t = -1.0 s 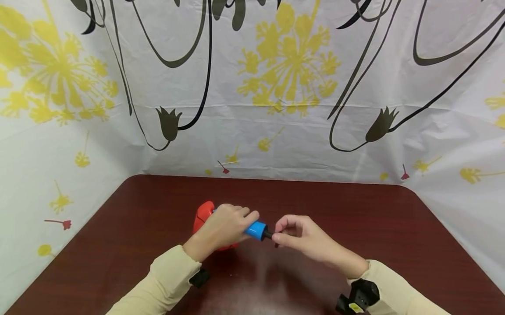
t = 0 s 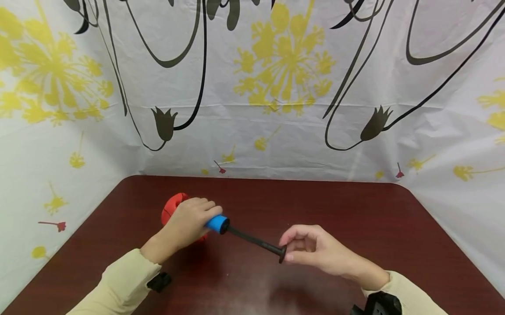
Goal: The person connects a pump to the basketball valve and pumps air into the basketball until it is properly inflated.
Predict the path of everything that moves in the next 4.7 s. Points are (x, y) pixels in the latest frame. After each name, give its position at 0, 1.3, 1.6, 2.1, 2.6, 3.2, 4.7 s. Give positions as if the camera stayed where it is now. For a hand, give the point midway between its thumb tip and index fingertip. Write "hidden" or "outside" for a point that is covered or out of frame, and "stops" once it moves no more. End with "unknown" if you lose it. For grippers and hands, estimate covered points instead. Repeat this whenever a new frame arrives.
blue hand pump with black plunger: (219, 224) (231, 225) (229, 223) (235, 219) (236, 218) (229, 221) (245, 218)
small red basketball: (183, 217) (200, 211) (194, 217) (209, 201) (200, 212) (191, 216) (207, 224)
left hand: (224, 222) (243, 222) (235, 220) (247, 219) (242, 218) (233, 220) (251, 221)
right hand: (290, 253) (268, 247) (283, 248) (264, 236) (287, 242) (301, 249) (278, 225)

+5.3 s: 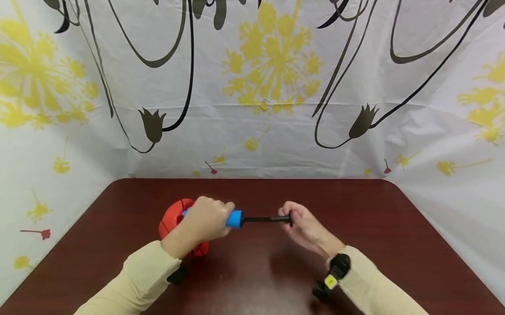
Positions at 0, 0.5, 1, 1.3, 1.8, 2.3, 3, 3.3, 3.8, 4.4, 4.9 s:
blue hand pump with black plunger: (233, 219) (230, 220) (240, 219) (238, 220) (239, 221) (232, 219) (230, 220) (241, 225) (229, 219) (235, 219) (236, 225)
small red basketball: (183, 227) (185, 228) (187, 227) (194, 232) (192, 231) (178, 230) (173, 229) (187, 229) (172, 228) (191, 232) (187, 231)
left hand: (233, 220) (232, 221) (241, 220) (241, 222) (243, 223) (234, 221) (230, 220) (242, 225) (231, 219) (238, 221) (241, 226)
right hand: (294, 218) (286, 226) (271, 221) (289, 226) (273, 226) (306, 224) (307, 225) (273, 229) (303, 228) (299, 227) (270, 233)

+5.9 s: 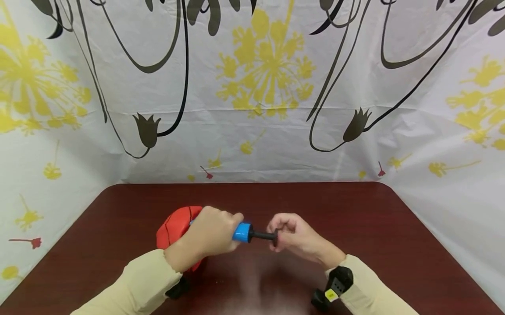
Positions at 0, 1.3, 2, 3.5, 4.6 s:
blue hand pump with black plunger: (237, 231) (234, 225) (239, 226) (232, 222) (233, 222)
small red basketball: (182, 238) (187, 228) (193, 237) (182, 231) (180, 236)
right hand: (280, 235) (271, 234) (294, 232) (276, 225) (285, 226)

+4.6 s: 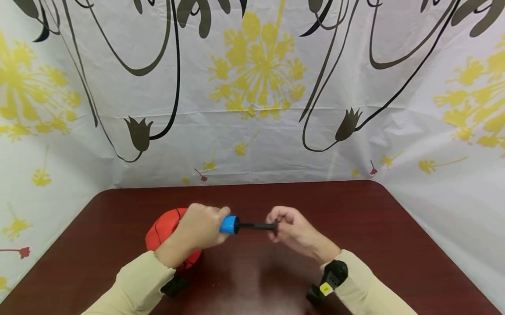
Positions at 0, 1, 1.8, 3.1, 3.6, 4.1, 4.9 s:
small red basketball: (174, 240) (166, 240) (156, 241) (171, 244) (179, 241) (159, 244) (160, 247)
right hand: (278, 226) (300, 224) (288, 230) (278, 231) (264, 239) (298, 229) (290, 229)

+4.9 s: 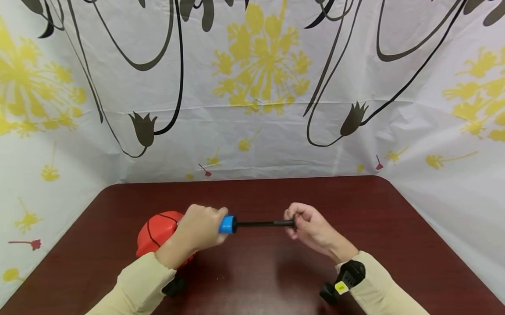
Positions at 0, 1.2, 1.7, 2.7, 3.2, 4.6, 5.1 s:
blue hand pump with black plunger: (226, 225) (235, 232) (231, 229) (237, 229) (229, 225) (219, 220) (230, 234)
small red basketball: (165, 242) (178, 243) (165, 242) (183, 245) (166, 243) (162, 237) (177, 234)
left hand: (230, 227) (240, 232) (233, 231) (242, 228) (231, 227) (223, 222) (235, 235)
right hand: (294, 225) (269, 232) (283, 230) (273, 228) (297, 226) (294, 219) (262, 239)

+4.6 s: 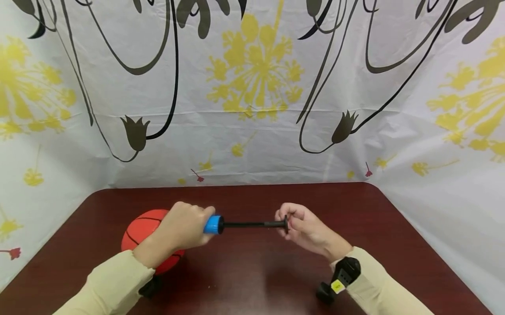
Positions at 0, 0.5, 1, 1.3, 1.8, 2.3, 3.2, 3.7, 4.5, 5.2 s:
blue hand pump with black plunger: (213, 225) (223, 239) (218, 238) (225, 239) (216, 238) (220, 243) (224, 234) (240, 237) (235, 241) (231, 236)
small red basketball: (154, 242) (170, 239) (151, 246) (174, 244) (150, 245) (154, 248) (166, 248) (184, 239) (178, 247) (171, 240)
left hand: (217, 227) (228, 240) (220, 238) (231, 240) (218, 240) (223, 243) (227, 236) (243, 239) (240, 242) (234, 239)
right hand: (288, 224) (256, 244) (284, 242) (258, 241) (284, 242) (263, 246) (281, 237) (273, 244) (269, 246) (267, 241)

